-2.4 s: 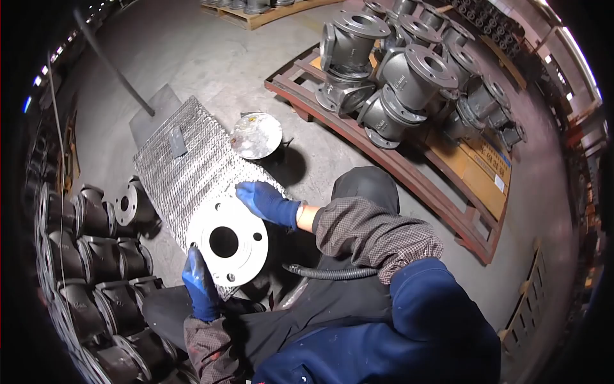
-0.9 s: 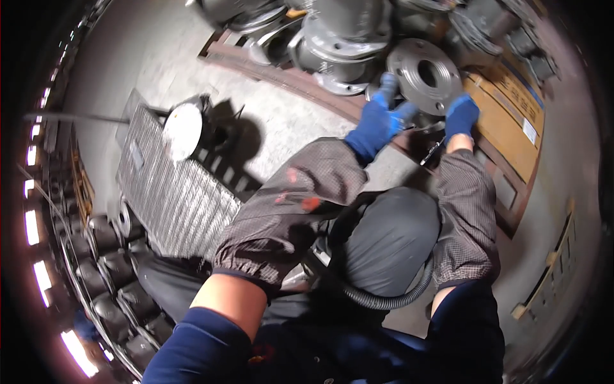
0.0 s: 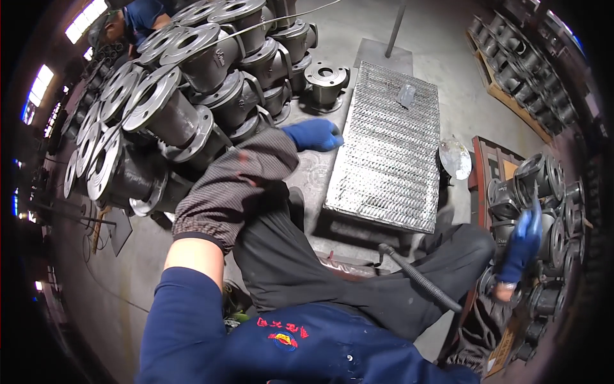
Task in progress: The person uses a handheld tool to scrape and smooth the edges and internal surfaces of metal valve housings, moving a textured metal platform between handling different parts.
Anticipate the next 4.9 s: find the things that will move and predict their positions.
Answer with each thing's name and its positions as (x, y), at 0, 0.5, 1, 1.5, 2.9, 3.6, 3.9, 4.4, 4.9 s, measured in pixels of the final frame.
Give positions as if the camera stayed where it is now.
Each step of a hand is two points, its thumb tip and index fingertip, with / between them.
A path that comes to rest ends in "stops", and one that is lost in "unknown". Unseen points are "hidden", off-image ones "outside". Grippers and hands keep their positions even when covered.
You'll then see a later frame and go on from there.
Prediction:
gray flanged valve housing: (325, 84) (328, 87) (315, 105) (294, 178) (370, 167) (375, 177) (401, 198) (400, 189) (374, 190)
flat metal scraper: (535, 200) hidden hidden hidden hidden (425, 177) (448, 182) (463, 164) (438, 165)
left hand: (342, 142)/(337, 138) (327, 95)/(322, 79) (322, 131)/(323, 108) (282, 154)/(270, 158) (364, 121)/(355, 129) (362, 139)/(358, 149) (405, 177)/(394, 169) (374, 171)/(368, 157) (341, 157)/(342, 151)
right hand: (526, 211)/(532, 201) (429, 148)/(414, 155) (418, 139)/(402, 148) (329, 168)/(326, 170) (395, 185)/(388, 181) (415, 152)/(409, 161) (435, 178)/(429, 175) (445, 169)/(441, 162) (420, 168)/(414, 168)

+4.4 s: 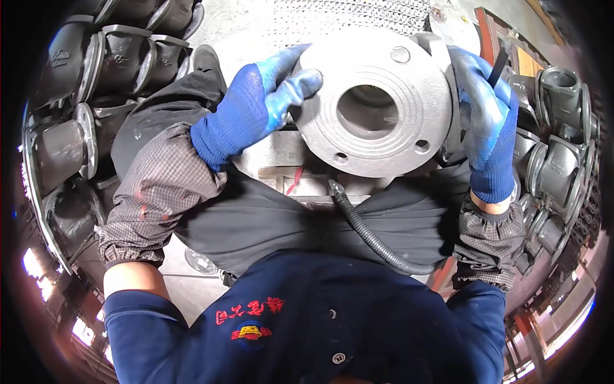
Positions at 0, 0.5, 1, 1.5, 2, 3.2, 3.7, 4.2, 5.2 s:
gray flanged valve housing: (374, 106) (324, 111) (336, 116) (346, 94) (300, 76) (278, 125) (283, 126) stops
flat metal scraper: (497, 73) (451, 69) (509, 64) (404, 151) (382, 107) hidden (295, 174) (284, 195) (301, 241)
left hand: (318, 80)/(310, 49) (261, 62)/(267, 47) (275, 111)/(267, 71) (300, 93)/(291, 66) (217, 70)/(243, 61) (203, 100)/(232, 86) (209, 103)/(238, 87) (211, 103)/(240, 92) (213, 110)/(236, 93)
right hand: (463, 73)/(453, 56) (414, 75)/(399, 67) (486, 51)/(451, 34) (407, 81)/(401, 71) (383, 48)/(364, 54) (362, 98)/(356, 78) (300, 189)/(287, 165) (268, 187)/(266, 164) (248, 180)/(248, 163)

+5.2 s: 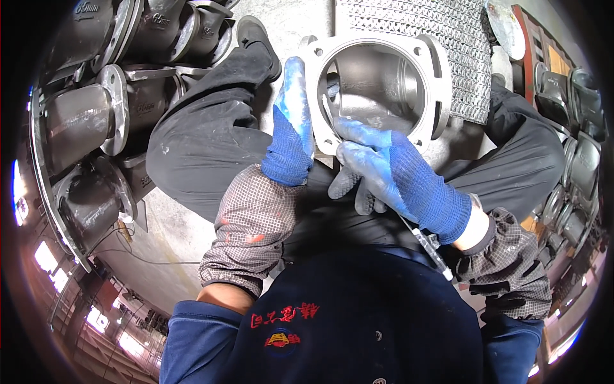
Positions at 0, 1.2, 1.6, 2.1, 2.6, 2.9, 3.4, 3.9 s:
gray flanged valve housing: (374, 94) (374, 96) (363, 96) (357, 97) (353, 63) (363, 57) (402, 58) (383, 45)
flat metal scraper: (403, 217) (417, 185) (501, 138) (457, 108) (426, 79) (428, 75) (428, 125) (431, 94)
left hand: (296, 70)/(315, 57) (317, 80)/(311, 57) (324, 87)/(288, 53) (272, 60)/(294, 65) (272, 34)/(310, 32) (276, 28)/(311, 25) (373, 43)/(400, 6) (331, 29)/outside
right hand: (351, 148)/(335, 132) (389, 139)/(378, 105) (496, 97)/(481, 62) (455, 77)/(442, 64) (423, 43)/(414, 32) (426, 36)/(416, 25) (421, 49)/(411, 38) (436, 41)/(419, 34)

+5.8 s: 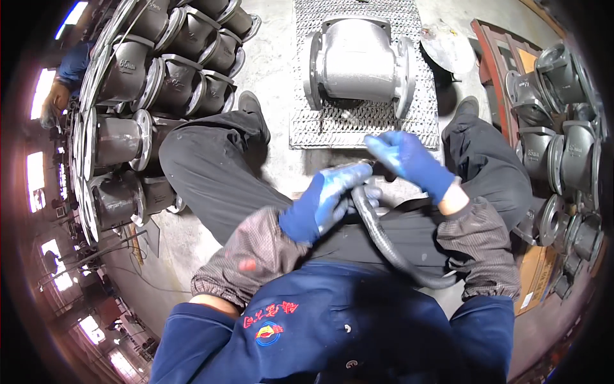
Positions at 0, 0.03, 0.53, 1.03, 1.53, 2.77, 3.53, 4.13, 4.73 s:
flat metal scraper: hidden hidden (380, 125) (351, 137) (326, 148) (383, 120) (398, 134) (374, 190) (372, 200)
pencil grinder with ribbed hose: (361, 190) (360, 195) (371, 158) (343, 149) (331, 134) (369, 137) (377, 145) (380, 143) (383, 144)
left hand: (364, 184)/(373, 175) (367, 193)/(377, 180) (285, 131)/(322, 140) (302, 97)/(321, 108) (318, 94)/(318, 126) (372, 96)/(377, 118) (392, 109)/(387, 122) (392, 110)/(400, 94) (397, 112)/(396, 117)
right hand: (370, 137)/(373, 147) (358, 152)/(367, 159) (372, 159)/(345, 138) (317, 149)/(330, 142) (328, 106)/(304, 130) (364, 115)/(343, 126) (383, 128)/(367, 137) (391, 110)/(369, 120) (388, 126)/(373, 135)

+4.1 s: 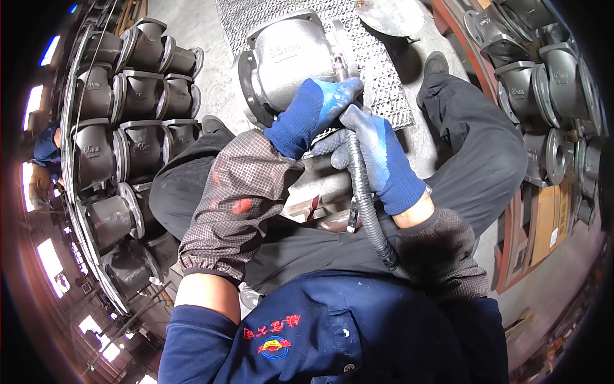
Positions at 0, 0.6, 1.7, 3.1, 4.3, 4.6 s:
gray flanged valve housing: (296, 65) (296, 65) (296, 65) (296, 65) (293, 74) (296, 102)
flat metal scraper: (355, 197) (356, 207) (302, 130) (291, 131) (377, 89) (377, 95)
pencil grinder with ribbed hose: (352, 139) (355, 139) (305, 165) (284, 157) (380, 93) (382, 91)
left hand: (353, 102)/(357, 81) (360, 101)/(361, 105) (292, 124)/(305, 131) (272, 115)/(283, 133) (221, 68)/(248, 59) (228, 78)/(249, 73)
right hand: (347, 108)/(330, 123) (350, 125)/(339, 138) (295, 153)/(292, 157) (267, 135)/(260, 131) (359, 40)/(345, 50) (352, 39)/(342, 50)

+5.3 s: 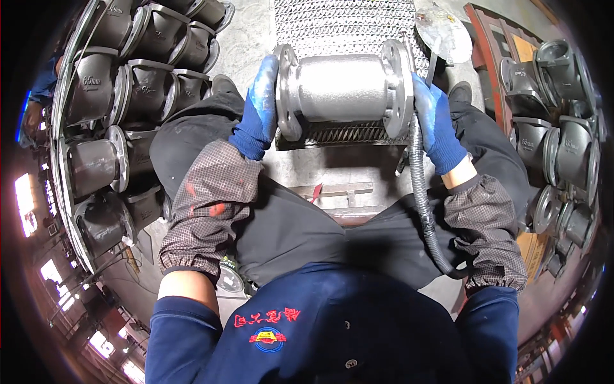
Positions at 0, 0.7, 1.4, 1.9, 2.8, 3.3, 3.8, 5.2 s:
gray flanged valve housing: (342, 88) (327, 82) (323, 62) (323, 58) (347, 69) (375, 75) (352, 105) (340, 76)
flat metal scraper: (422, 101) (399, 122) (393, 93) (399, 92) (418, 122) (484, 58) (450, 72) (443, 75)
pencil grinder with ribbed hose: (415, 130) (410, 94) (409, 67) (404, 82) (423, 112) (460, 100) (432, 111) (423, 114)
left hand: (267, 58)/(290, 54) (259, 33)/(276, 38) (250, 19)/(273, 19) (258, 30)/(271, 25) (319, 22)/(294, 17) (397, 111)/(406, 55) (283, 51)/(309, 51) (249, 60)/(267, 62)
right hand: (413, 75)/(401, 77) (402, 49)/(385, 48) (396, 19)/(379, 20) (397, 35)/(388, 41) (419, 70)/(410, 74) (464, 59)/(442, 47) (416, 73)/(409, 79) (417, 74)/(409, 71)

